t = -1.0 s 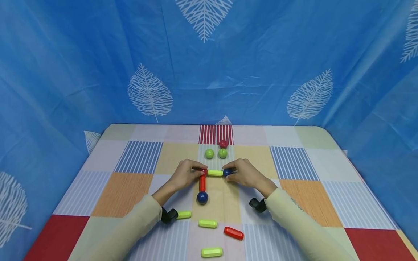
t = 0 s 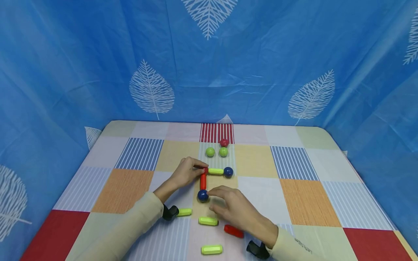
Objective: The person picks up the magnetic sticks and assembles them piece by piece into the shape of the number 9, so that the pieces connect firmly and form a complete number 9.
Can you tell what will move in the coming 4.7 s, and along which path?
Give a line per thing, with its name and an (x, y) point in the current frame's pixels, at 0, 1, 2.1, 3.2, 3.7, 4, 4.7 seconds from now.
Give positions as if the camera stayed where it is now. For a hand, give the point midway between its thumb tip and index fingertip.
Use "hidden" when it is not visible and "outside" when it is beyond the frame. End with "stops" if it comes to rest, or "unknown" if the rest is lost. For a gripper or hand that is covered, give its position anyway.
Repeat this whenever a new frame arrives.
lime green magnetic stick: (208, 221) (210, 218) (222, 202) (215, 197) stops
right hand: (210, 202) (206, 221) (220, 203) (214, 198) stops

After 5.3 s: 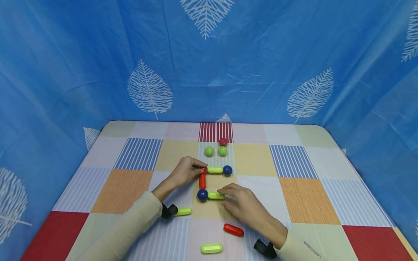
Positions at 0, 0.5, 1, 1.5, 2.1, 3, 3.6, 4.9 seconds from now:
red magnetic stick: (234, 230) (234, 230) (233, 232) (240, 227) (247, 215) (238, 189) (233, 184) (233, 181)
right hand: (221, 199) (226, 224) (228, 234) (236, 229) (243, 217) (236, 192) (232, 185) (232, 179)

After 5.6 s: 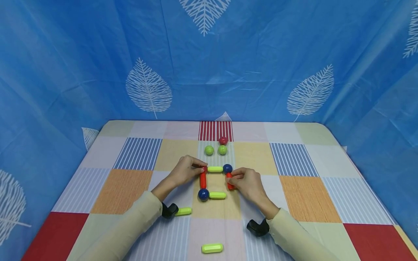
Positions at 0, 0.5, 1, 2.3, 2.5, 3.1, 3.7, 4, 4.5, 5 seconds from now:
right hand: (231, 179) (230, 179) (230, 179) (230, 180) (230, 179) (247, 162) (236, 143) (231, 138) (222, 137) (231, 139)

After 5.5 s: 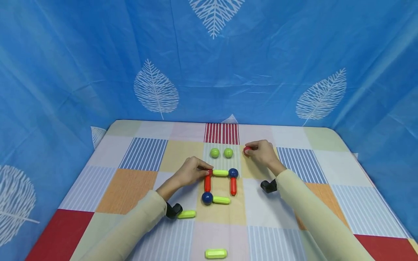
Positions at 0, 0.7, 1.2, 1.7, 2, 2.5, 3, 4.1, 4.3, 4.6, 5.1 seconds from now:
red magnetic ball: (248, 151) (252, 163) (251, 177) (248, 192) (244, 199) (238, 202) stops
left hand: (212, 171) (212, 171) (212, 171) (212, 171) (212, 171) (212, 171) (212, 172) (210, 200) stops
right hand: (248, 148) (253, 162) (250, 176) (246, 191) (243, 198) (235, 203) stops

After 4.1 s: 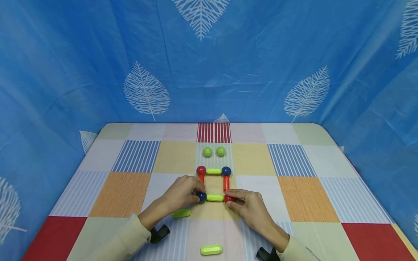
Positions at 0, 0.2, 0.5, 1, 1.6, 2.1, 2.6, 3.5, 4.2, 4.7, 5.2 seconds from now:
left hand: (204, 198) (204, 198) (203, 198) (203, 198) (203, 198) (203, 198) (203, 198) (203, 199) (204, 199) (204, 191) (206, 167)
right hand: (227, 200) (227, 200) (227, 200) (227, 200) (226, 200) (227, 193) (228, 168) (224, 170) stops

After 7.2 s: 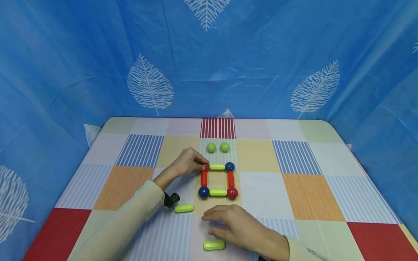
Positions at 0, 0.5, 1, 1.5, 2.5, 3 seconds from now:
lime green magnetic stick: (214, 245) (213, 248) (224, 244) (239, 220) (238, 207) (237, 208)
right hand: (207, 226) (207, 255) (220, 250) (236, 222) (239, 207) (237, 208)

